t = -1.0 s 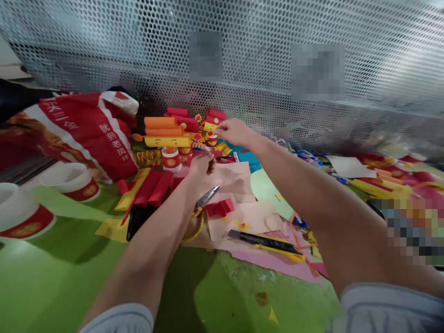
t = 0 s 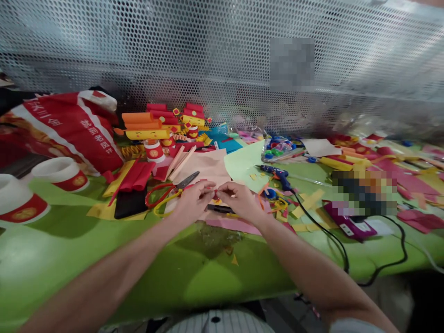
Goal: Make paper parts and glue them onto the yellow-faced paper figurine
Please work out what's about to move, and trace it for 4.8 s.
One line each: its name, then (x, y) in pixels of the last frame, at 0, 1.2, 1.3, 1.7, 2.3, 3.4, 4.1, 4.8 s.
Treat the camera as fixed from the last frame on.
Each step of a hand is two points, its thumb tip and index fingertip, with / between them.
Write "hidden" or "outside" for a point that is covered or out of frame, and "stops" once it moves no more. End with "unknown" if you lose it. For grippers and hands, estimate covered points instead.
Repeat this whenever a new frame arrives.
blue hot glue gun: (279, 175) (277, 172) (277, 172) (287, 158) (252, 166) (236, 181) stops
small red paper ornament: (215, 191) (208, 190) (208, 190) (207, 187) (199, 183) (200, 180) stops
left hand: (213, 193)/(217, 189) (209, 192)/(210, 197) (208, 192)/(209, 196) (206, 188)/(207, 194) (200, 183)/(201, 187) stops
right hand: (218, 194)/(214, 197) (279, 180)/(281, 186) (280, 179)/(280, 185) (286, 168)/(287, 171) (246, 182)/(244, 181) (233, 190)/(236, 194) stops

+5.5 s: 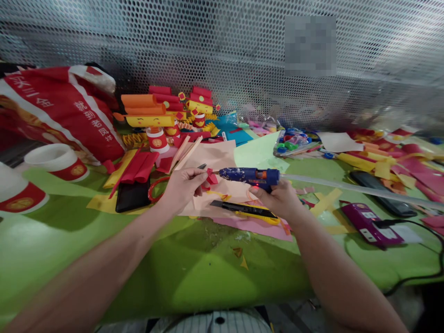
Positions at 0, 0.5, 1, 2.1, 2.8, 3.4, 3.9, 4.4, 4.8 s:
blue hot glue gun: (254, 177) (282, 155) (297, 164) (288, 171) hidden hidden hidden hidden hidden
small red paper ornament: (209, 173) (209, 173) (208, 171) (206, 176) (155, 119) (112, 116) (122, 113) stops
yellow-faced paper figurine with orange hat: (150, 120) (150, 120) (150, 120) (150, 120) (150, 120) (157, 128) stops
left hand: (208, 176)/(210, 181) (208, 176)/(210, 180) (209, 174)/(207, 179) (207, 178)/(206, 183) (130, 134)/(126, 130) (113, 126)/(116, 120) (117, 122)/(120, 117) (119, 120)/(121, 116) (125, 120)/(122, 119)
right hand: (247, 187)/(249, 190) (270, 163)/(269, 171) (289, 164)/(295, 168) (203, 174)/(207, 172) (158, 126)/(158, 128) (116, 114)/(117, 119) (126, 111)/(125, 115) stops

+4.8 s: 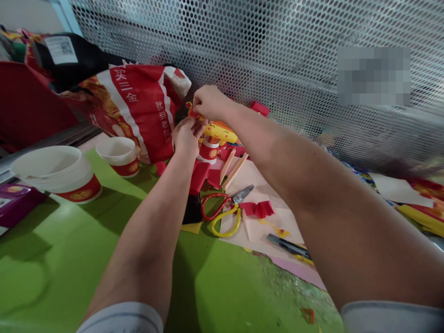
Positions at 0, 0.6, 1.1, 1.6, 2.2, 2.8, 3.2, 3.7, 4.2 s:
small red paper ornament: (192, 114) (192, 114) (192, 114) (192, 114) (194, 113) (194, 116) (188, 117) (185, 121) (187, 121)
left hand: (191, 120)/(191, 119) (191, 118)/(191, 119) (191, 119)/(191, 120) (192, 119)/(193, 120) (191, 116)/(192, 121) (189, 116)/(191, 122) (183, 116)/(189, 121) (181, 120)/(185, 120) (224, 148)/(226, 142)
right hand: (195, 113)/(193, 118) (198, 112)/(193, 116) (197, 110)/(191, 113) (195, 116)/(191, 118) (198, 118)/(193, 120) (196, 112)/(192, 119) (229, 76)/(218, 86) (320, 183)/(309, 190) (312, 246)/(297, 244)

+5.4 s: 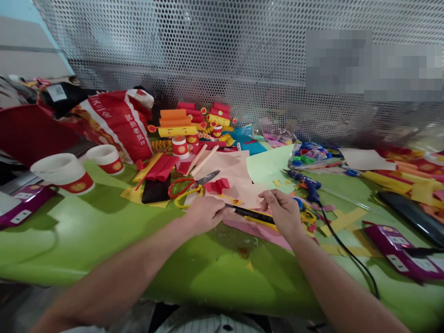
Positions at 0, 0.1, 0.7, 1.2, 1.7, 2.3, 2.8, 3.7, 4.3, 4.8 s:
folded red paper strip: (217, 186) (217, 186) (217, 186) (217, 186) (217, 186) (217, 186) (217, 186) (210, 180) stops
left hand: (231, 207)/(217, 218) (227, 202)/(219, 211) (219, 202)/(230, 198) (218, 199)/(224, 193) (202, 193)/(202, 190) (199, 190)/(202, 183) (203, 187)/(203, 182) (211, 195)/(217, 184) (210, 196)/(215, 185) (211, 199)/(216, 186)
right hand: (264, 191)/(259, 199) (259, 194)/(255, 201) (252, 196)/(252, 203) (253, 196)/(253, 205) (247, 202)/(242, 204) (250, 201)/(245, 201) (299, 174)/(293, 189) (249, 216)/(246, 207) stops

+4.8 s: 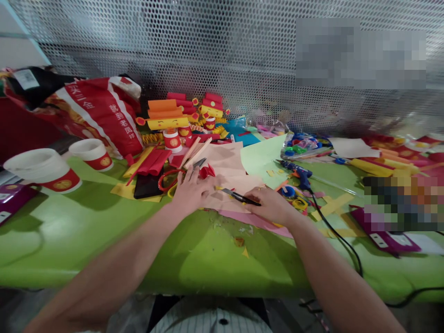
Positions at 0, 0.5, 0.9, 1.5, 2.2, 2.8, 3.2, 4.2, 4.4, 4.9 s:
black and yellow utility knife: (244, 198) (243, 199) (243, 202) (248, 198) (248, 186) (240, 185) (251, 187) stops
left hand: (205, 192)/(210, 179) (207, 191)/(210, 180) (205, 189)/(210, 183) (201, 189)/(204, 183) (213, 197)/(209, 196) (211, 196)/(212, 195) (212, 199)/(213, 199) (209, 198)/(214, 193) (209, 199)/(213, 193) (215, 204)/(216, 196)
right hand: (246, 205)/(241, 199) (244, 206)/(241, 202) (244, 209)/(239, 203) (249, 204)/(245, 198) (249, 189)/(246, 185) (243, 192)/(243, 198) (239, 195)/(238, 201) (249, 184)/(247, 188) (261, 181)/(255, 183) (262, 182)/(256, 185)

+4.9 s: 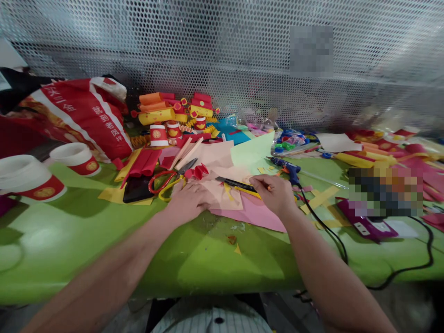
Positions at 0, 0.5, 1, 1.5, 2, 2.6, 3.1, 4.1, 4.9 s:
peach paper sheet: (223, 195) (222, 195) (220, 196) (221, 188) (219, 182) (221, 189) (217, 187) (215, 187) (208, 190)
left hand: (207, 204)/(208, 196) (201, 193)/(204, 196) (197, 189)/(198, 194) (201, 190)/(203, 193) (196, 191)/(193, 194) (206, 204)/(203, 205) (207, 200)/(208, 201) (206, 197)/(205, 198) (192, 169)/(190, 169)
right hand: (252, 180)/(247, 184) (270, 174)/(266, 177) (241, 204)/(234, 206) (240, 189)/(240, 195) (243, 180)/(246, 188) (239, 194)/(237, 197) (227, 206)/(223, 205) stops

